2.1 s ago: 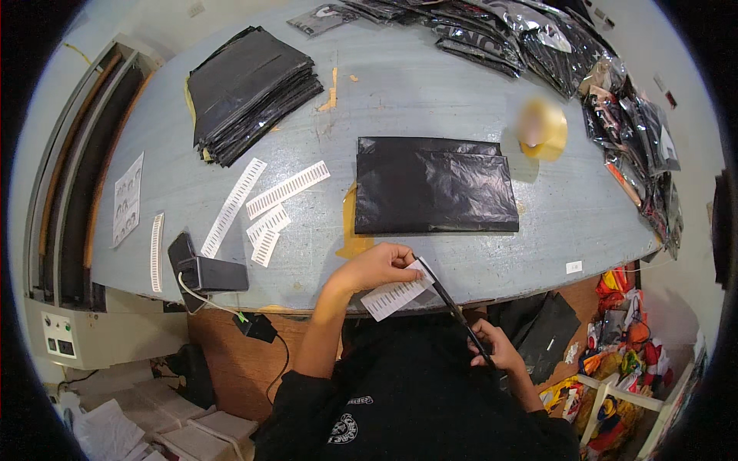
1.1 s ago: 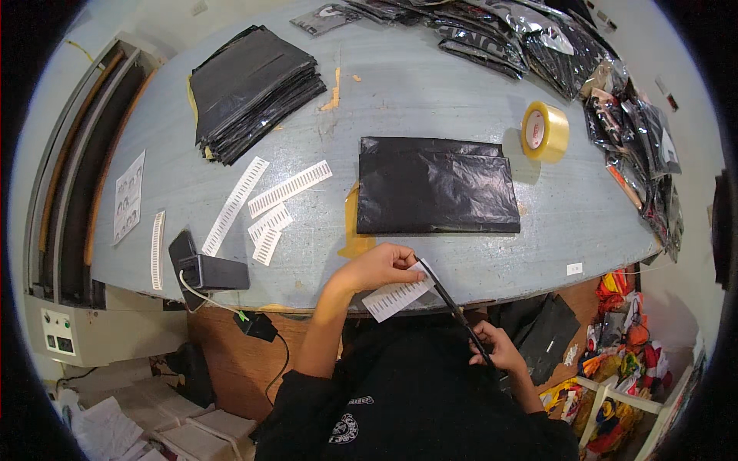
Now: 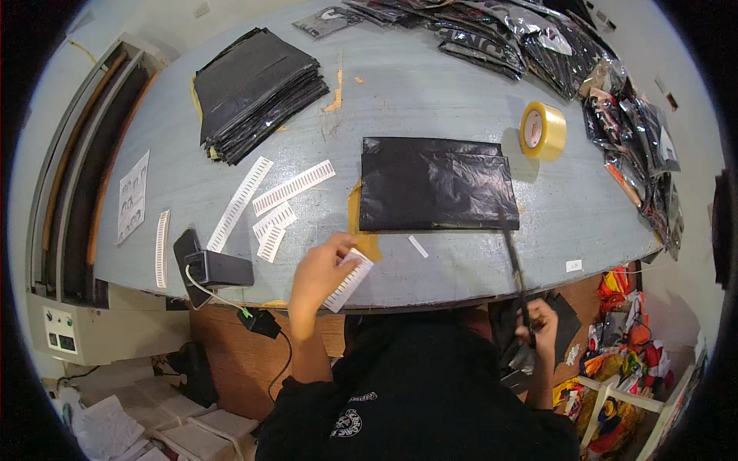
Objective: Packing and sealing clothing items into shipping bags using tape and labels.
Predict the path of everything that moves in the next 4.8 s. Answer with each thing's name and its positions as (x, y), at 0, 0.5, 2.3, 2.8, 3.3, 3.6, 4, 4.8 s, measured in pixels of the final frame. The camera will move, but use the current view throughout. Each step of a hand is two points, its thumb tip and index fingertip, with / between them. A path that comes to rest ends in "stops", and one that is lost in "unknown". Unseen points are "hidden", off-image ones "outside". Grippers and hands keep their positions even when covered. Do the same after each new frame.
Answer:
black scissors: (520, 288) (556, 257) (566, 258) stops
roll of clear yellowish packing tape: (542, 130) (542, 130) (542, 130) (542, 130) (563, 143) (560, 198) (489, 257) (457, 308)
left hand: (360, 261)/(353, 245) (410, 264)/(404, 247) (163, 432)/(153, 434) outside outside (488, 266)/(474, 213) (486, 297)/(453, 222) (447, 278)/(462, 250)
right hand: (513, 329)/(522, 316) (548, 292)/(558, 289) (560, 227)/(568, 226) (538, 168)/(561, 151) (544, 167)/(566, 155) (590, 245)/(569, 210) (513, 281)/(492, 256) (480, 351)/(475, 295)

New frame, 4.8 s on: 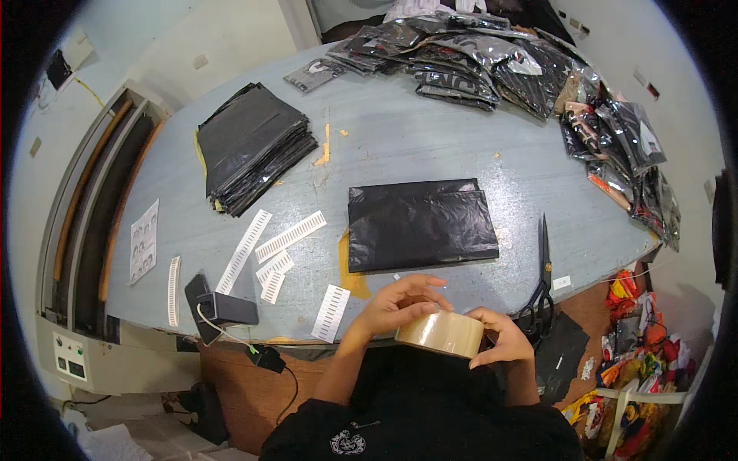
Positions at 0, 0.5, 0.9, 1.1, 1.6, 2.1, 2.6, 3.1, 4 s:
roll of clear yellowish packing tape: (441, 333) (475, 311) (474, 312) (470, 305) (462, 300) (461, 303) (460, 300) (452, 309) (363, 307)
left hand: (429, 307)/(441, 280) (141, 314)/(182, 301) (369, 417)/(369, 409) (435, 342)/(432, 312) (455, 322)/(458, 305) (458, 303)/(450, 274) (452, 286)/(436, 250) (442, 304)/(440, 254) (344, 305)/(333, 259)
right hand: (469, 373)/(461, 321) (465, 354)/(489, 317) (462, 351)/(486, 315) (454, 344)/(480, 309) (444, 343)/(470, 307) (466, 323)/(464, 299) (456, 336)/(453, 314) (449, 356)/(447, 327) (416, 341)/(417, 295)

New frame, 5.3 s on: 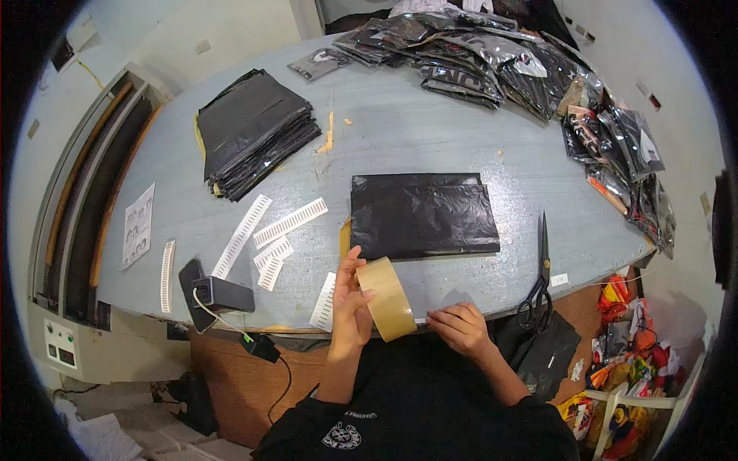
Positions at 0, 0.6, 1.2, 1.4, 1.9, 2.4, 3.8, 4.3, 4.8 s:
roll of clear yellowish packing tape: (385, 298) (379, 299) (415, 298) (420, 305) stops
small white label slip: (422, 320) (453, 305) (491, 285) (488, 286) (475, 287) (433, 312) (424, 290) (450, 297) (410, 316)
left hand: (370, 295)/(358, 250) (360, 294)/(352, 252) (408, 301)/(395, 253) (418, 315)/(412, 265) (407, 311)/(413, 267) (405, 311)/(413, 267) (416, 298)/(414, 293) (408, 318)/(416, 279) (410, 317)/(420, 280)
right hand: (435, 326)/(433, 318) (415, 329)/(414, 320) (501, 285)/(494, 283) (499, 285)/(492, 285) (480, 294)/(481, 284) (470, 308)/(471, 297) (447, 294)/(451, 288) (473, 302)/(477, 301) (445, 317)/(452, 318)

